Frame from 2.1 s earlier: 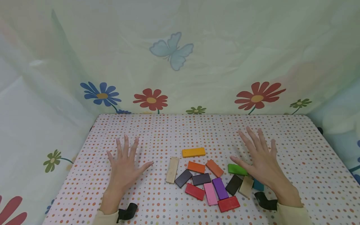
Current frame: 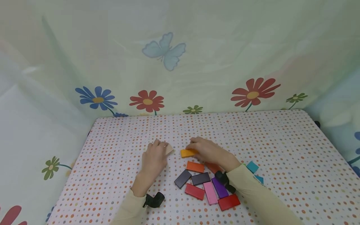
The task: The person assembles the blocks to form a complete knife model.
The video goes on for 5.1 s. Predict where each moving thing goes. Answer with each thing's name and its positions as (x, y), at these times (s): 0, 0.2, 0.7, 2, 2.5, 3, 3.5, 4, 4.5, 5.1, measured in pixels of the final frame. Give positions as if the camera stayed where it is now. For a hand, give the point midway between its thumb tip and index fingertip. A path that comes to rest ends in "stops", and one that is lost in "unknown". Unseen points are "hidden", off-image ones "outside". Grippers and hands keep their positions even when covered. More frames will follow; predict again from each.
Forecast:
long natural wood block: (165, 153) (163, 147) (163, 145) stops
long yellow block: (192, 153) (192, 153) (192, 153) (191, 140) (185, 138) (184, 142) stops
left hand: (173, 150) (172, 145) (174, 145) (176, 144) stops
right hand: (199, 154) (198, 154) (198, 154) (197, 142) (191, 141) stops

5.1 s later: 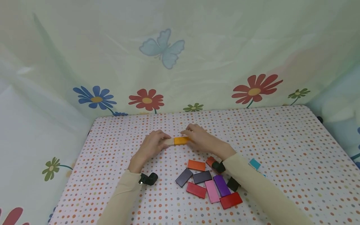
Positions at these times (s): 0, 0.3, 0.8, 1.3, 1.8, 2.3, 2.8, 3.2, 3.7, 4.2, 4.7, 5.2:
bright orange block: (196, 165) (196, 165) (196, 165) (196, 165) (196, 163) (202, 147) (205, 139) stops
right hand: (191, 139) (198, 150) (198, 166) (200, 166) (200, 164) (206, 149) (210, 140) (208, 139) (208, 141) (208, 141) (212, 140) (214, 161)

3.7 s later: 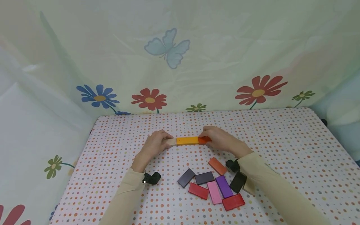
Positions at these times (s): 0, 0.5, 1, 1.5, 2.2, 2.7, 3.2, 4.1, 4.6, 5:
salmon orange block: (218, 166) (218, 166) (218, 166) (217, 166) (217, 164) (217, 160) (223, 137) (221, 139) stops
right hand: (211, 142) (211, 141) (214, 141) (217, 162) (220, 164) (220, 160) (227, 138) (224, 141) (226, 140) (236, 150)

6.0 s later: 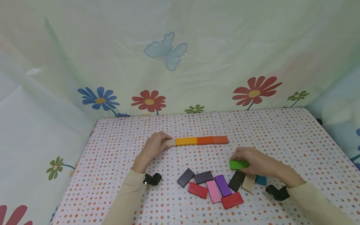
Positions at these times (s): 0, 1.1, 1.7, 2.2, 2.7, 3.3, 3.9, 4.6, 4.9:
green block: (239, 165) (237, 140) stops
dark charcoal block: (204, 177) (204, 177) (204, 177) (204, 177) (204, 177) (204, 177) (203, 177) (202, 174) (207, 155)
right hand: (242, 167) (241, 141) (238, 140) (238, 140) (224, 143) (207, 176) (206, 179) (206, 176) (211, 157)

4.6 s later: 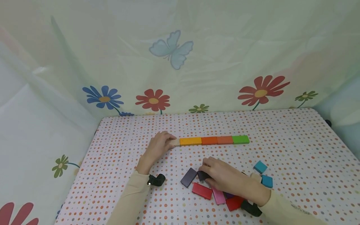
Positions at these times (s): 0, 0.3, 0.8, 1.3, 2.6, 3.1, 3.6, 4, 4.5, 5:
dark charcoal block: (206, 175) (211, 156) (212, 146) stops
right hand: (211, 177) (215, 158) (217, 148) (217, 149) (218, 149) (217, 148) (218, 149) (218, 149) (202, 166) (193, 182)

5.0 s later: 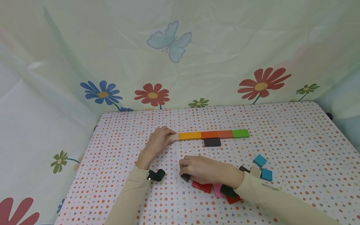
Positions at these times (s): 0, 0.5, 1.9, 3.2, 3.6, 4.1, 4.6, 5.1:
dark charcoal block: (188, 173) (188, 171) (196, 143) stops
right hand: (193, 176) (193, 174) (200, 143) (201, 141) (213, 142) (223, 173) (206, 186) (202, 187)

